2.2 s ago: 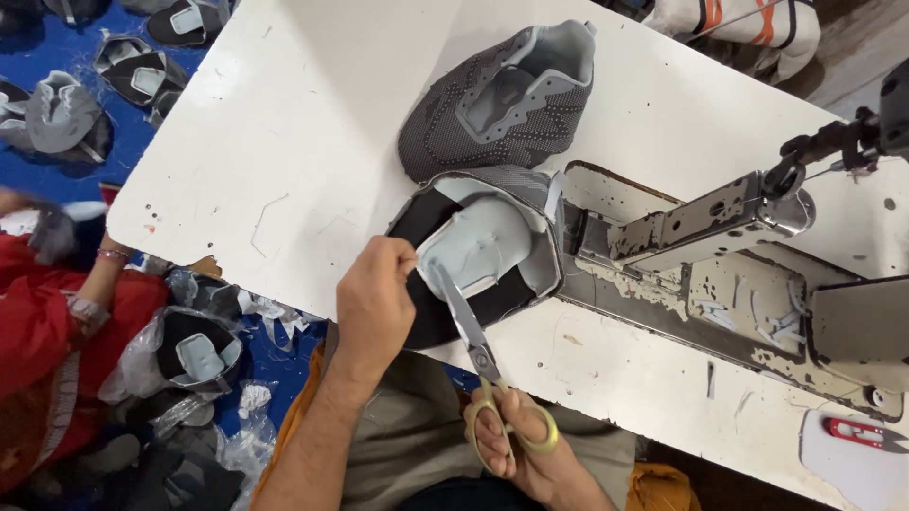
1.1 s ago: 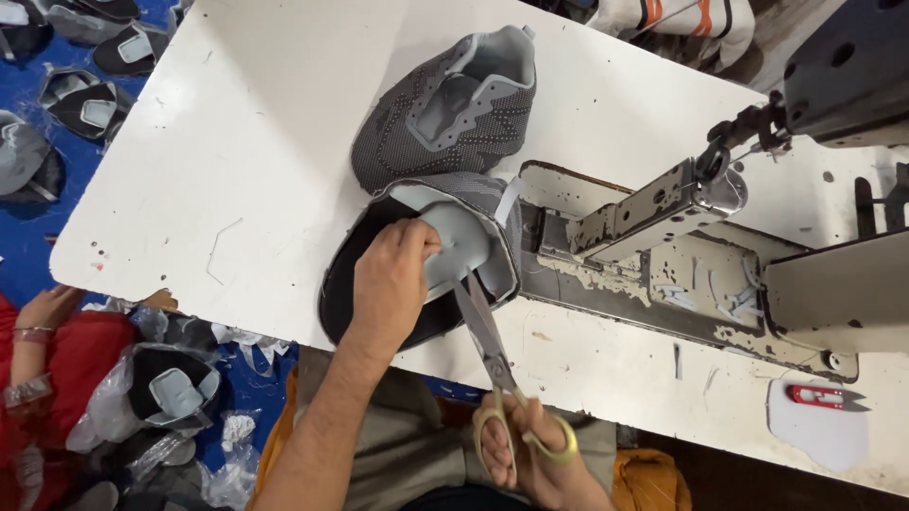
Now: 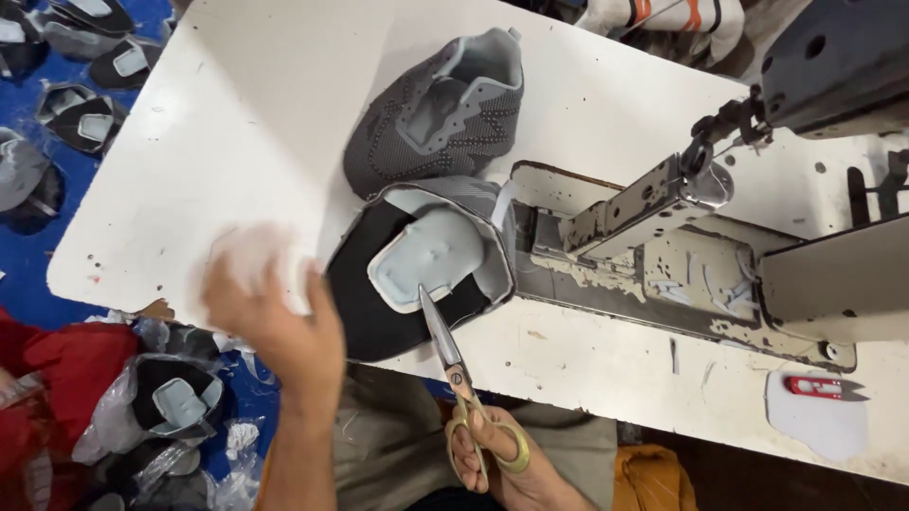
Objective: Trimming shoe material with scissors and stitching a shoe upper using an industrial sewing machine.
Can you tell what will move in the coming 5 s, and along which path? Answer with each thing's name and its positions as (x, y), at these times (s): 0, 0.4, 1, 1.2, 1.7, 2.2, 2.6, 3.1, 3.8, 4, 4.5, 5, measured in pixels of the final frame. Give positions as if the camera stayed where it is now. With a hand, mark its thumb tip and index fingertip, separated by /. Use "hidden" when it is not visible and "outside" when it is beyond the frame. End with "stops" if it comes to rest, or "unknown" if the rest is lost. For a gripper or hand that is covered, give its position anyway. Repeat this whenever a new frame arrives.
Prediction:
brass-handled scissors: (460, 380) (473, 397) (498, 348) (495, 345) (493, 337) (487, 337) (488, 371) (486, 372) (529, 390) (464, 383) (473, 394) (461, 371)
gray shoe upper with black lining and pale tongue: (422, 267) (422, 267) (430, 268) (435, 268) (435, 264) (437, 263) (435, 269) (436, 285) (434, 249) (428, 256) (411, 259) (413, 273)
left hand: (318, 272)/(284, 254) (370, 250)/(359, 248) (451, 252)/(446, 250) (445, 253)/(445, 246) (441, 254)/(442, 246) (437, 250)/(436, 245) (414, 252)/(391, 221) (422, 284)/(410, 262) (399, 273)/(399, 259) (386, 296)/(394, 286) (374, 332)/(345, 289) (371, 349)/(344, 300)
right hand: (472, 410)/(472, 447) (500, 430)/(483, 466) (516, 374)/(505, 416) (516, 367)/(506, 414) (533, 358)/(507, 404) (529, 352)/(504, 400) (516, 392)/(502, 435) (490, 416)/(493, 442) (530, 455)/(517, 462) (461, 427)/(468, 439) (453, 453)/(486, 437) (458, 438)/(503, 409)

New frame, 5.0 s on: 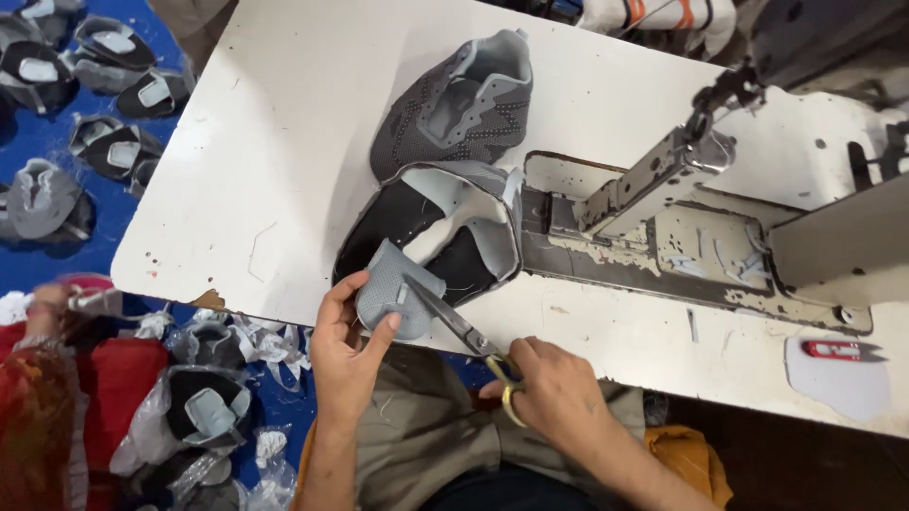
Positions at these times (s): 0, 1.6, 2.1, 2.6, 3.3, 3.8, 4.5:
brass-handled scissors: (479, 343) (635, 143) (761, 256) stops
gray shoe upper with black lining and pale tongue: (429, 246) hidden hidden (331, 163) (409, 111) (473, 107) (473, 107)
navy shoe upper with pink laces: hidden hidden hidden outside outside outside (698, 275)
right hand: (482, 397)/(521, 367) (659, 170)/(661, 150) outside outside (663, 304)/(667, 296) (530, 134)/(574, 72) (654, 285)/(644, 278)

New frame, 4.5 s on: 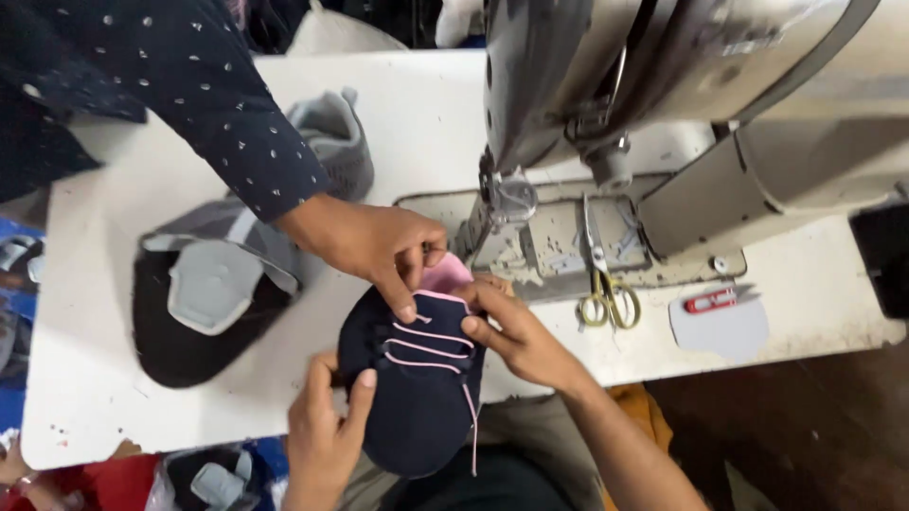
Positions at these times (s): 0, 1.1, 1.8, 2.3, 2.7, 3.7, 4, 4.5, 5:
navy shoe upper with pink laces: (419, 362) (443, 326) (457, 334) (469, 332) (468, 335) (461, 336) (459, 343) stops
left hand: (359, 374)/(334, 364) (410, 331)/(408, 325) (413, 322)/(408, 316) (447, 332)/(442, 321) (449, 330)/(442, 320) (438, 333)/(424, 298) (446, 339)/(438, 324) (443, 341)/(430, 328) (444, 340)/(430, 328)
right hand: (463, 320)/(459, 314) (489, 313)/(483, 310) (472, 328)/(466, 316) (474, 317)/(465, 315) (473, 314)/(463, 314) (468, 336)/(466, 321) (469, 340)/(468, 327) (503, 316)/(465, 316) (468, 341)/(454, 321)

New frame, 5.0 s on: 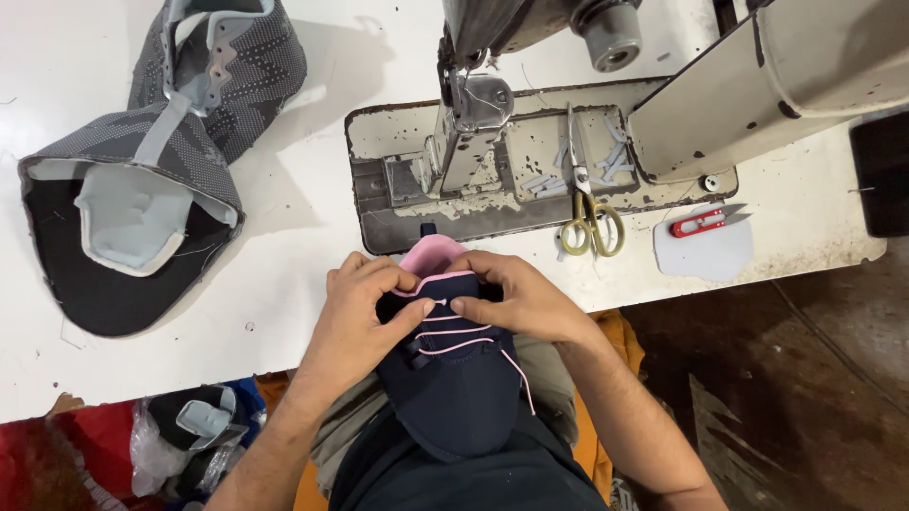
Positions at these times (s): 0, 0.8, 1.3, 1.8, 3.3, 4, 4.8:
navy shoe upper with pink laces: (452, 345) (450, 343) (458, 331) (454, 325) (455, 338) stops
left hand: (429, 309)/(414, 295) (430, 309)/(416, 293) (425, 332)/(417, 309) (445, 342)/(432, 324) (439, 303)/(423, 292) (438, 310)/(424, 294) (434, 303)/(419, 289)
right hand: (456, 312)/(440, 288) (446, 309)/(445, 291) (465, 288)/(468, 278) (456, 290)/(465, 288) (456, 307)/(457, 294) (462, 304)/(466, 290) (457, 300)/(458, 270)

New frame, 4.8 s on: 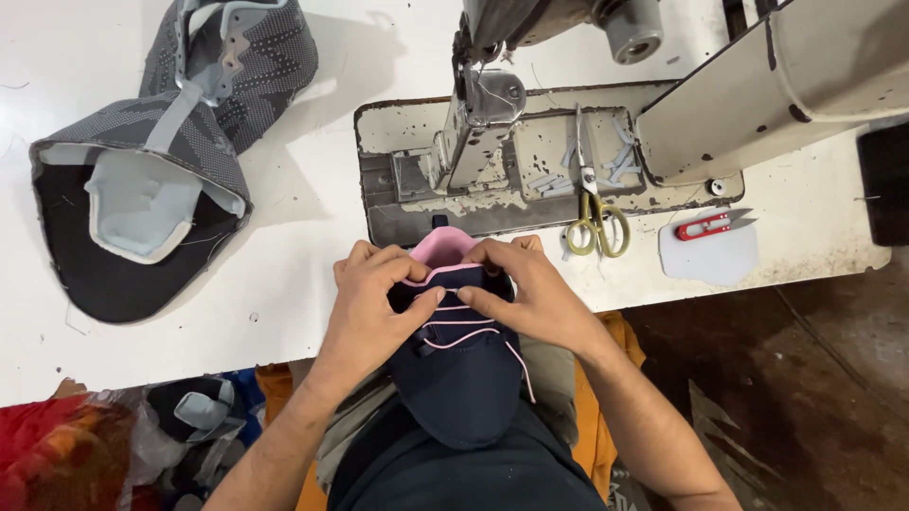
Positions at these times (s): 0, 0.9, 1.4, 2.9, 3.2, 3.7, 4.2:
navy shoe upper with pink laces: (454, 336) (501, 260) (491, 212) (491, 201) stops
left hand: (440, 299)/(425, 285) (468, 185)/(440, 172) (454, 133)/(446, 147) (447, 117)/(447, 124) (448, 123)/(446, 128) (444, 120)/(443, 126) (445, 120)/(442, 122)
right hand: (463, 297)/(464, 267) (497, 184)/(522, 138) (484, 137)/(486, 109) (487, 113)/(481, 117) (507, 102)/(504, 84) (493, 103)/(488, 83) (492, 103)/(485, 87)

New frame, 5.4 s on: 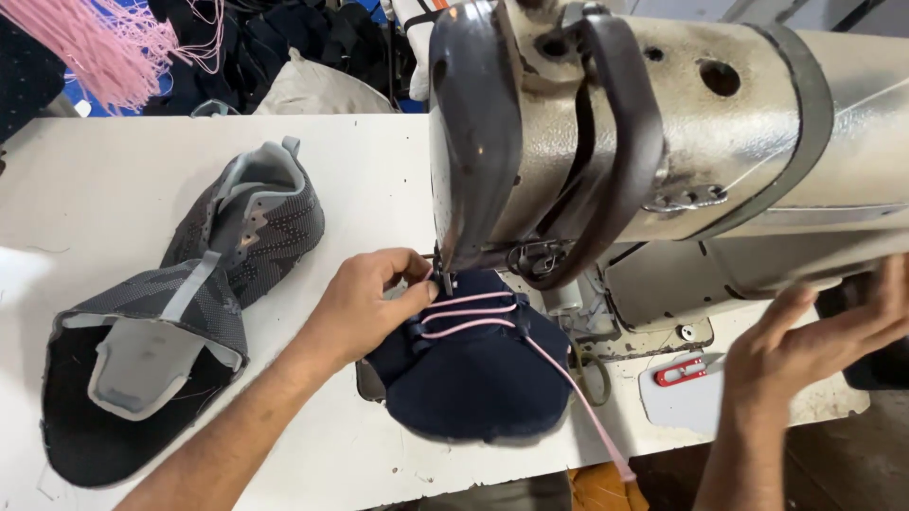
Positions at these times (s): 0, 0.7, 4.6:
navy shoe upper with pink laces: (469, 348) (470, 338) (412, 410)
left hand: (432, 288)/(428, 282) (430, 289)/(424, 280) (382, 381)/(379, 363)
right hand: (804, 286)/(887, 256) (772, 303)/(837, 269) unknown

